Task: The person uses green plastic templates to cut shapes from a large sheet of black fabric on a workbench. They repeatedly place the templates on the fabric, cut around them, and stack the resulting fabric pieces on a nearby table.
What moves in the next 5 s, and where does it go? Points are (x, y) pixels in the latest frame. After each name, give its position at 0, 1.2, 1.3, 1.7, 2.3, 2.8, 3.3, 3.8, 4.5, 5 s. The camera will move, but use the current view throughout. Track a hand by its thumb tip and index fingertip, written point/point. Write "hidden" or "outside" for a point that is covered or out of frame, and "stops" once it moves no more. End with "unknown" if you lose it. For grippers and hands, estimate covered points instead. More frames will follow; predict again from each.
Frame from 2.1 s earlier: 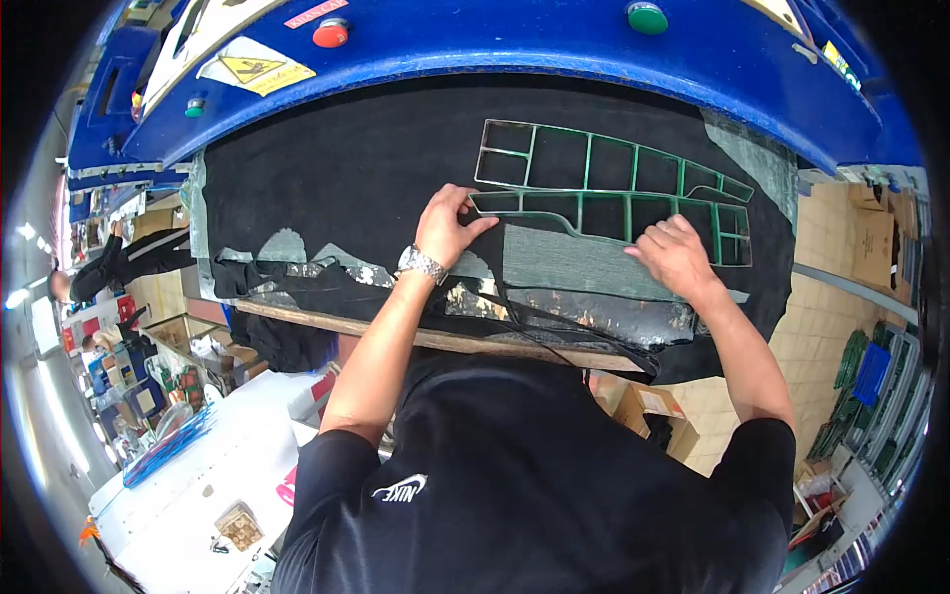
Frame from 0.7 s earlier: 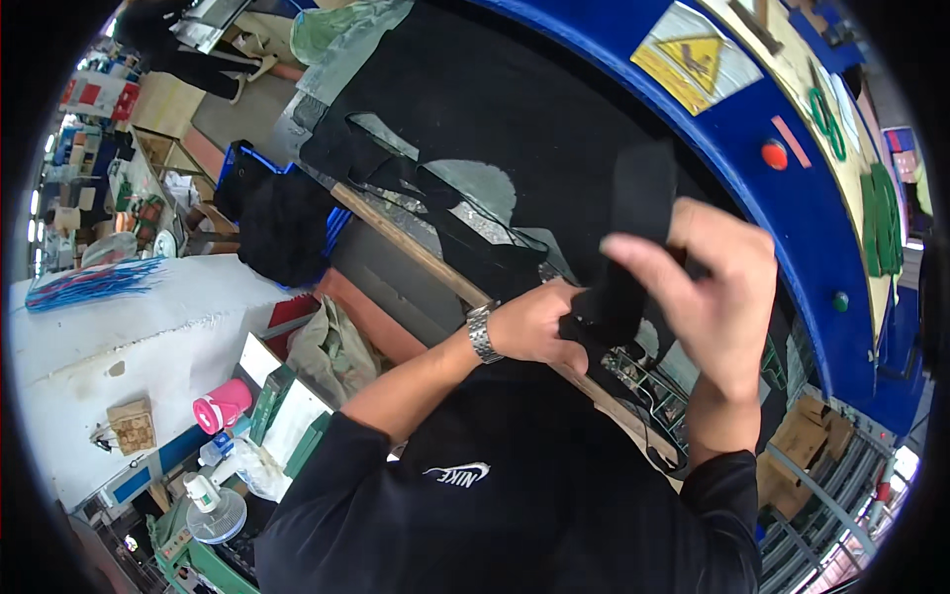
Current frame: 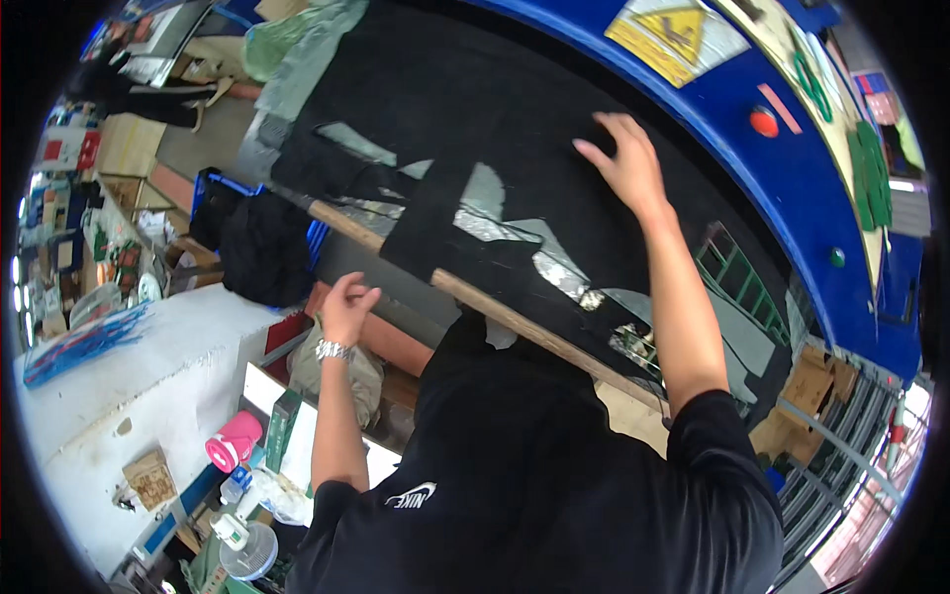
long tapered green cutting template: (742, 290) (790, 311) (782, 304) (745, 287) (749, 283) stops
long black cut fabric piece: (450, 175) (450, 175) (450, 175) (450, 175) (450, 175) (450, 175) (450, 175) (448, 183) (378, 319) (370, 464)
long black cut fabric piece: hidden hidden hidden (603, 362) (479, 292) (439, 270) (461, 200) (470, 192) (451, 228) (371, 444)
left hand: (377, 292)/(363, 276) (663, 244)/(660, 238) (628, 250)/(628, 232) (631, 372)/(619, 335) (399, 372)/(385, 348) (356, 321)/(361, 310) (398, 287)/(402, 284) (390, 286)/(382, 277) (466, 245)/(461, 209) (438, 406)/(437, 398)
right hand: (583, 152)/(605, 119) (764, 328)/(786, 282) (756, 320)/(779, 276) (725, 292)/(748, 243) (598, 325)/(572, 302) (573, 190)/(577, 187) (528, 78)/(535, 72) (520, 84)/(531, 72) (462, 139)/(443, 122) (281, 484)/(265, 488)

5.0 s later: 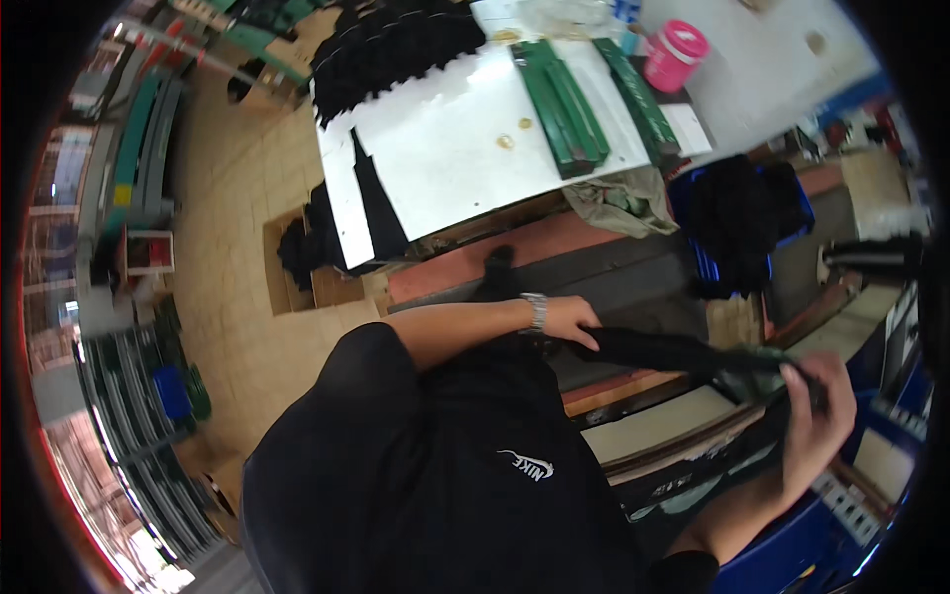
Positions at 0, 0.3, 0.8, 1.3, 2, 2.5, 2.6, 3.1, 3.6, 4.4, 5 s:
long narrow green cutting template: hidden hidden hidden hidden (438, 514) (428, 485) (428, 489) (503, 538) (702, 421) (722, 254) (658, 148)
long tapered green cutting template: (474, 583) (474, 583) (474, 583) (474, 583) (474, 583) (472, 573) (475, 574) (640, 571) (708, 395) (713, 243) (642, 141)
long black cut fabric piece: (675, 352) (507, 183) (417, 163) (417, 176) stops
long black cut fabric piece: (675, 352) (506, 182) (417, 163) (417, 176) stops
left hand: (596, 351)/(590, 338) (494, 273)/(486, 278) (459, 248)/(465, 252) (436, 236)/(444, 231) (594, 465)/(604, 461) (469, 553)/(480, 582) (473, 556)/(483, 582) (593, 545)/(641, 533) (663, 423)/(680, 389) (715, 271)/(694, 250) (659, 168)/(636, 179)
right hand: (787, 370)/(803, 367) (543, 92)/(551, 84) (404, 95)/(402, 83) (509, 257)/(525, 238) (436, 529)/(439, 537) (427, 495)/(422, 498) (425, 496)/(422, 499) (475, 560)/(470, 558) (695, 437)/(691, 441) (722, 251)/(726, 254) (650, 152)/(650, 149)

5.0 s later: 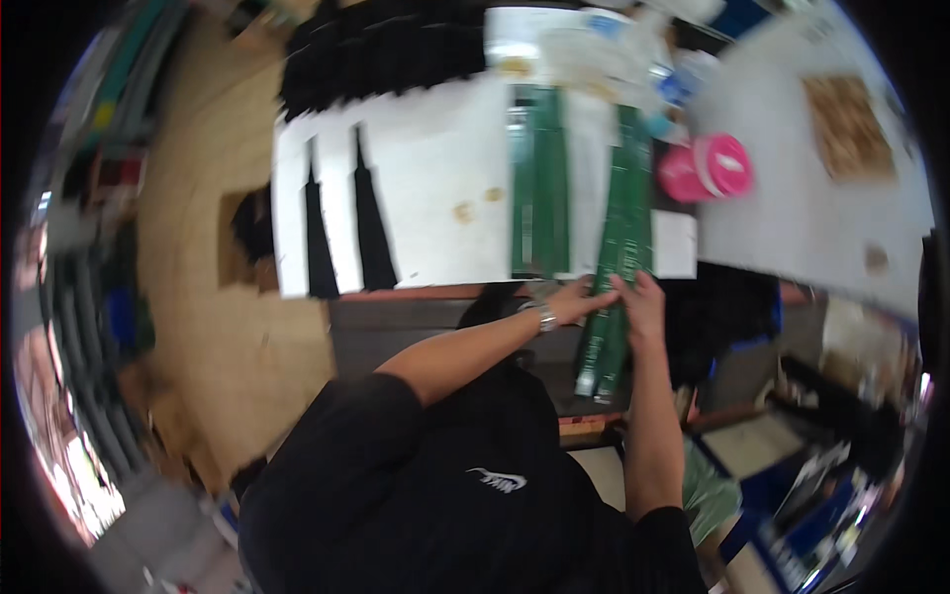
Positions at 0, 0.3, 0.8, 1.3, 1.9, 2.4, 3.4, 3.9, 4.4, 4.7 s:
long narrow green cutting template: (629, 260) (625, 244) (623, 267) (620, 274) (593, 280) (594, 296) (586, 304) stops
long tapered green cutting template: (610, 260) (601, 243) (597, 267) (594, 273) (570, 279) (574, 293) (560, 308) stops
left hand: (613, 300)/(592, 283) (591, 277)/(581, 274) (557, 266)/(559, 275) (558, 270)/(561, 277) (559, 281)/(559, 280) stops
right hand: (612, 279)/(616, 270) (614, 263)/(618, 254) (612, 282)/(617, 278) (607, 289)/(613, 286) (582, 296)/(588, 290) (581, 309)/(587, 305) (576, 324)/(582, 323) stops

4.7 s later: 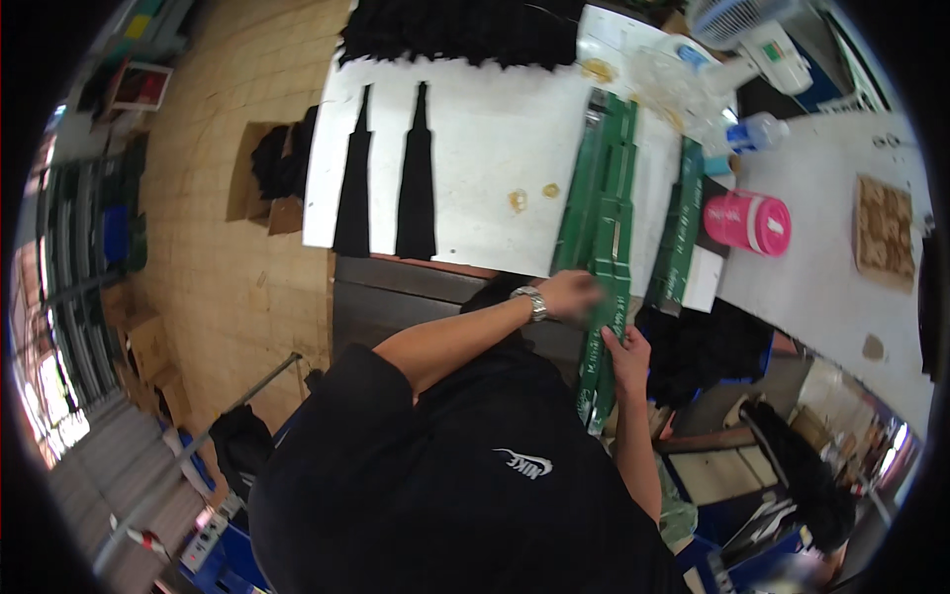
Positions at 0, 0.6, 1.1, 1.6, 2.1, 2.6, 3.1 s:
long narrow green cutting template: (616, 315) (612, 318) (614, 319) (626, 339) (525, 505) (397, 522) (401, 514)
long tapered green cutting template: (600, 315) (596, 312) (597, 316) (611, 332) (524, 494) (397, 516) (400, 509)
left hand: (602, 293)/(594, 291) (598, 290)/(591, 290) (598, 293)/(591, 292) (613, 306)/(606, 305) (616, 411)/(615, 405) (511, 498)/(517, 506) (513, 494)/(519, 497)
right hand: (604, 329)/(608, 329) (599, 330)/(603, 328) (598, 333)/(605, 330) (612, 351)/(618, 351) (509, 499)/(510, 500) (383, 517)/(386, 515) (385, 509)/(384, 508)

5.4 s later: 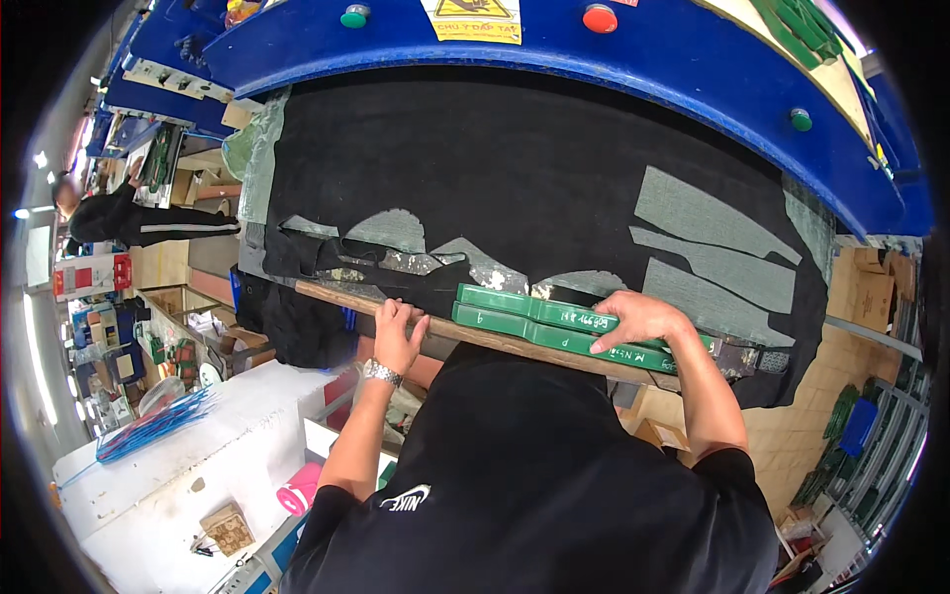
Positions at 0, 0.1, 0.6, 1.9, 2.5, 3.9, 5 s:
long narrow green cutting template: (572, 315) (569, 316) (570, 315) (351, 500) (365, 498) (365, 497) hidden
long tapered green cutting template: (564, 339) (562, 339) (561, 338) (362, 501) (375, 499) (355, 495) hidden
green shield-shaped cutting template: (805, 24) (805, 24) (805, 24) hidden hidden outside (469, 176)
left hand: (425, 321)/(418, 315) (425, 322)/(417, 316) (426, 322)/(420, 313) (486, 485)/(487, 479) (540, 473)/(549, 463) (458, 378)/(458, 367) (461, 298)/(457, 287)
right hand: (596, 354)/(599, 333) (594, 354)/(602, 335) (596, 346)/(605, 336) (358, 467)/(360, 461) (369, 479)/(370, 470) (773, 30)/outside (480, 254)/(478, 204)

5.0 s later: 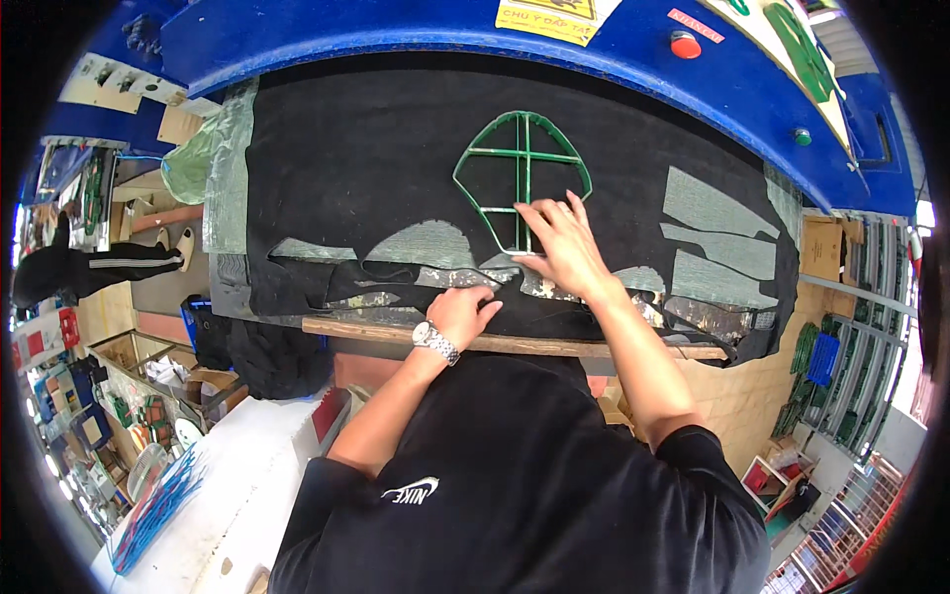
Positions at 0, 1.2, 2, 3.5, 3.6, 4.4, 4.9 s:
green shield-shaped cutting template: (522, 181) (617, 205) (606, 215) stops
green shield-shaped cutting template: (799, 53) hidden hidden hidden hidden (782, 31) (664, 135)
left hand: (498, 307)/(489, 295) (553, 191)/(563, 154) (555, 274)/(547, 226) (528, 273)/(528, 223) (531, 274)/(532, 223) (538, 335)/(527, 303) (487, 275)/(478, 257)
right hand: (523, 260)/(521, 209) (580, 271)/(624, 245) (618, 268)/(635, 243) (636, 263)/(665, 226) (645, 266)/(665, 231) (788, 56)/(788, 27) (702, 238)/(692, 183)

